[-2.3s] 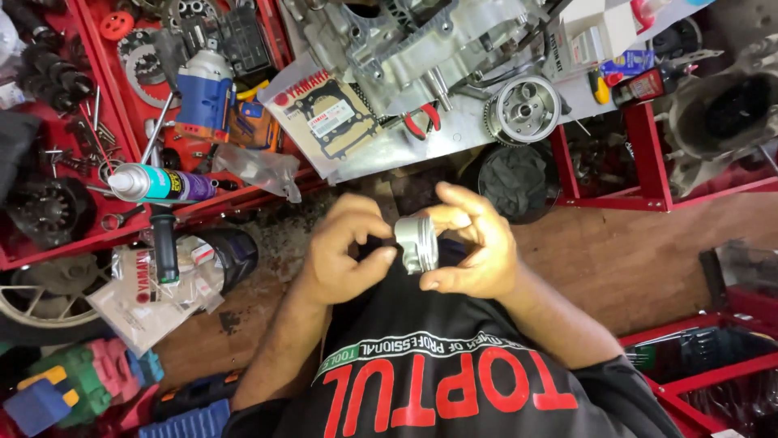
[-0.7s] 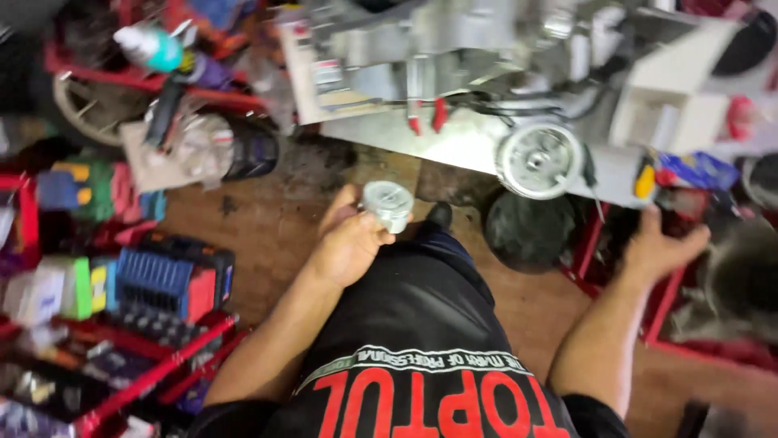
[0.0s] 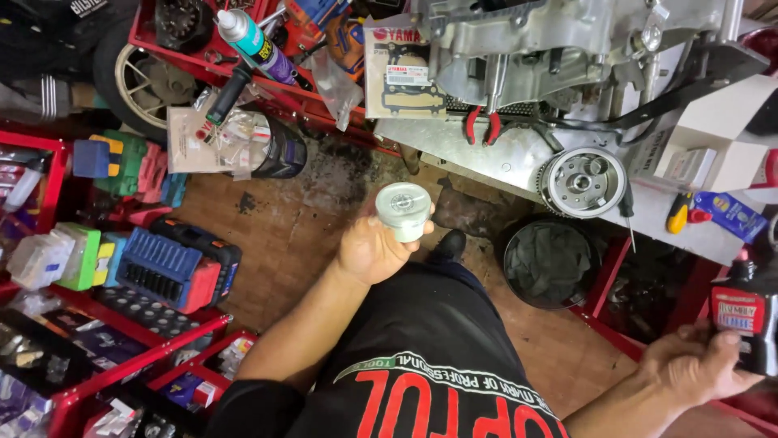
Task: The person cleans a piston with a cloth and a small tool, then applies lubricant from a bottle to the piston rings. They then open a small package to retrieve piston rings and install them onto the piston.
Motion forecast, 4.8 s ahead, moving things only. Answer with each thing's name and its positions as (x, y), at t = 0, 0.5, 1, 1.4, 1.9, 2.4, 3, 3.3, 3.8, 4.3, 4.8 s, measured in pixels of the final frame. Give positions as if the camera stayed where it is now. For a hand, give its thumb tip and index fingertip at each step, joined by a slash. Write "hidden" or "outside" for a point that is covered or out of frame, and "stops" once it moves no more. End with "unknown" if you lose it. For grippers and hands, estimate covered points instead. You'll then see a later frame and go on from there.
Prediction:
silver piston: (404, 211) (321, 279) (298, 360) (316, 375) (325, 370) (333, 362) (325, 350) (302, 366) (305, 377) (315, 378) (324, 371)
black lubricant bottle with red label: (744, 319) (700, 429) outside outside outside outside outside outside outside outside outside
left hand: (380, 220)/(416, 194) (296, 284)/(333, 263) (279, 366)/(304, 351) (294, 380)/(322, 350) (303, 374)/(331, 344) (311, 365)/(339, 334) (326, 374)/(309, 313) (286, 360)/(289, 355) (285, 378)/(294, 373) (296, 379)/(303, 371) (316, 375)/(309, 362)
right hand: (730, 331)/(757, 335) outside/(738, 426) outside outside outside outside outside outside outside outside outside

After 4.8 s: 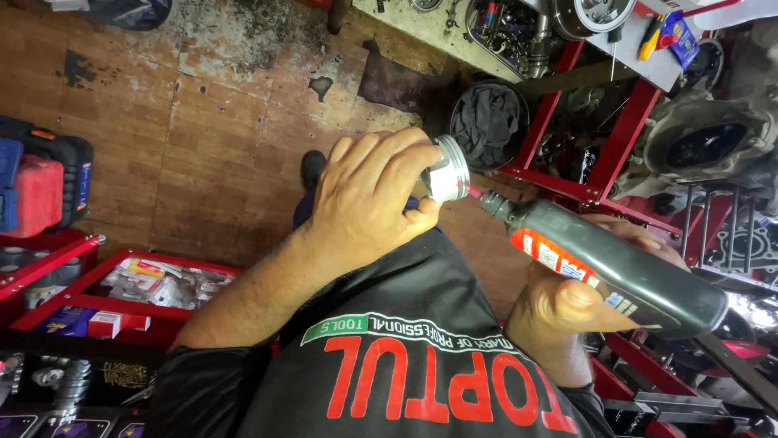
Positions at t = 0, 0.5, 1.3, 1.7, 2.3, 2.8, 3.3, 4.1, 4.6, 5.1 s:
silver piston: (446, 169) (431, 161) (363, 172) (378, 169) (390, 169) (399, 179) (449, 169) (463, 171) (465, 166) (464, 163)
black lubricant bottle with red label: (610, 266) (659, 239) (563, 223) (568, 223) (576, 224) (625, 216) (657, 240) (624, 287) (619, 278) (617, 271)
left hand: (420, 184)/(432, 156) (409, 188)/(427, 140) (343, 159)/(408, 206) (344, 155)/(419, 218) (347, 167)/(433, 199) (359, 175)/(438, 201) (447, 194)/(431, 151) (463, 194)/(436, 162) (466, 192)/(433, 161) (466, 189)/(432, 155)
right hand: (580, 294)/(649, 247) (653, 275)/(725, 223) (547, 251)/(596, 204) (544, 245)/(605, 203) (553, 250)/(607, 206) (628, 248)/(638, 194) (650, 259)/(712, 224) (588, 307)/(651, 266) (576, 292)/(651, 260) (577, 287)/(651, 258)

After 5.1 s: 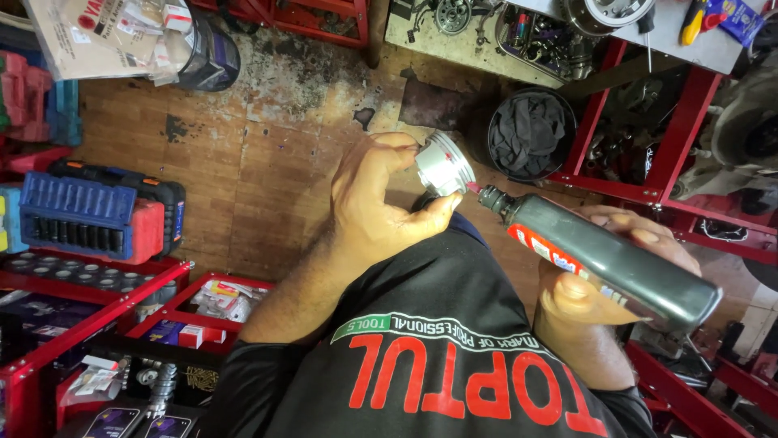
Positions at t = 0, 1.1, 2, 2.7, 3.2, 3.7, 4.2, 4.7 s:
silver piston: (444, 165) (453, 169) (457, 138) (485, 126) (481, 121) (503, 112) (510, 109) (502, 82)
black lubricant bottle with red label: (608, 259) (640, 257) (637, 235) (655, 125) (658, 158) (729, 104) (722, 59) (736, 50)
left hand: (452, 190)/(409, 160) (442, 186)/(439, 190) (445, 151)/(444, 157) (468, 125)/(465, 121) (481, 139)/(459, 110) (505, 129)/(491, 105) (510, 125)/(496, 107) (498, 97)/(490, 84)
right hand: (564, 277)/(648, 244) (603, 287)/(687, 238) (586, 256)/(679, 216) (674, 149)/(635, 138) (677, 168)/(646, 168) (703, 122)/(699, 112) (684, 60)/(727, 61) (582, 164)/(583, 163)

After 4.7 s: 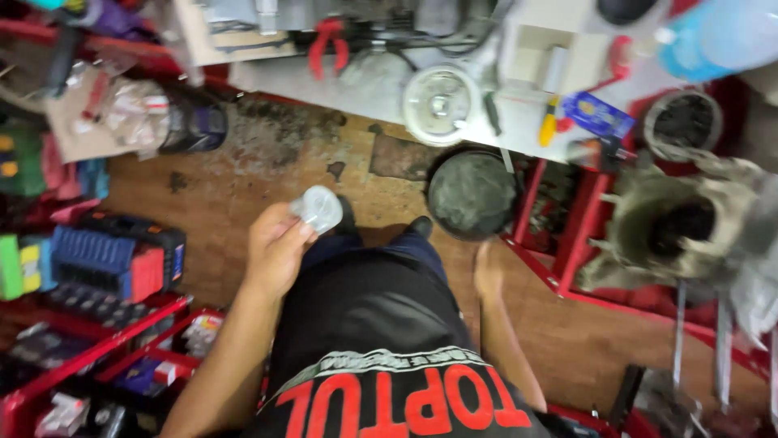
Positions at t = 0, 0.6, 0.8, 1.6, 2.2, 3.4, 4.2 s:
silver piston: (317, 211) (242, 122) (221, 106) (179, 94) (262, 142) (263, 92) (177, 38)
left hand: (311, 226)/(305, 213) (239, 133)/(230, 118) (216, 119)/(208, 102) (170, 110)/(162, 88) (257, 154)/(249, 140) (257, 103)/(245, 83) (162, 46)/(177, 29)
right hand: (481, 251)/(485, 248) (409, 231)/(420, 236) (385, 207)/(400, 210) (302, 132)/(313, 120) (539, 80)/(543, 51) (543, 57)/(546, 57) (551, 36)/(556, 28)

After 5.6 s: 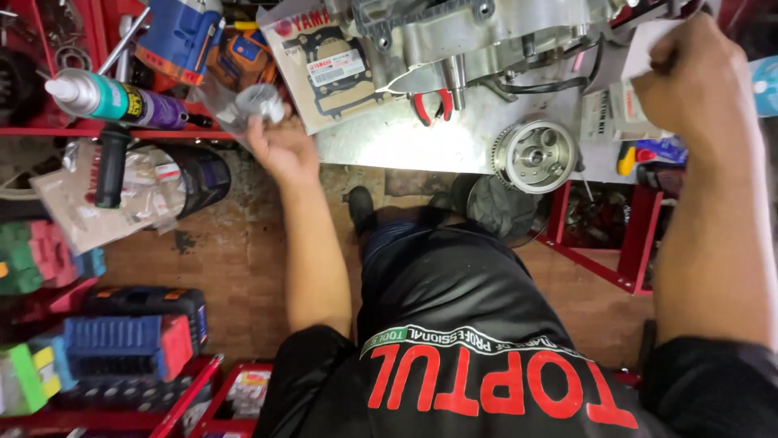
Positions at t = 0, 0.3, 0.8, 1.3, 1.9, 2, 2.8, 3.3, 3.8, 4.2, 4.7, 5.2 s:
silver piston: (260, 106) (345, 163) (365, 148) stops
small white package with red corner: (650, 49) (574, 220) (529, 245) (529, 229) (476, 289) (454, 308) (355, 402) (256, 423) (130, 409) (26, 360) outside outside
left hand: (258, 120)/(257, 95) (351, 171)/(335, 158) (370, 161)/(364, 144) (521, 243)/(518, 222) (480, 315)/(465, 284) (460, 335)/(445, 303) (353, 411)/(339, 394) (268, 424)/(249, 420) (132, 426)/(127, 417) (62, 360)/(35, 367) outside outside
right hand: (659, 82)/(663, 61) (604, 208)/(604, 189) (545, 239)/(552, 213) (541, 222)/(561, 201) (481, 284)/(478, 269) (457, 302)/(459, 292) (370, 392)/(370, 381) (263, 411)/(266, 398) (152, 389)/(162, 374) (7, 362)/(17, 348) outside outside

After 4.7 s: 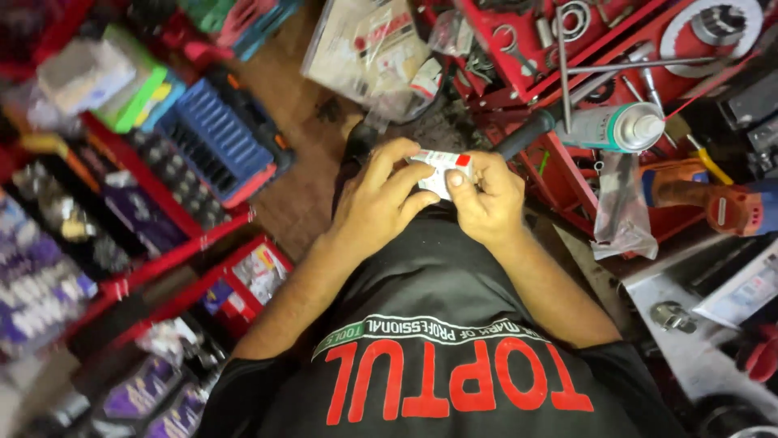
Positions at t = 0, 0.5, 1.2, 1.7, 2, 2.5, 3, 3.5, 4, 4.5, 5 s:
small white package with red corner: (442, 173) (387, 68) (378, 85) (379, 85) (391, 87) (400, 114) (412, 129) (412, 122) (410, 106) (394, 92) (363, 90)
set of thin metal piston rings: hidden hidden hidden hidden hidden hidden hidden (404, 119) (402, 107) (387, 95) (423, 121)
left hand: (435, 191)/(426, 173) (373, 81)/(367, 65) (334, 65)/(332, 63) (348, 51)/(369, 35) (367, 58)/(388, 59) (391, 100)/(403, 93) (394, 103)/(395, 102) (394, 84)/(401, 79) (392, 74)/(394, 69) (381, 57)/(383, 54) (352, 66)/(352, 68)
right hand: (456, 169)/(457, 164) (394, 85)/(406, 83) (421, 93)/(405, 95) (425, 90)/(408, 90) (414, 97)/(436, 79) (406, 120)/(429, 101) (462, 153)/(462, 138) (448, 132)/(469, 129) (433, 116)/(436, 104) (411, 101)/(415, 101) (439, 112)/(440, 120)

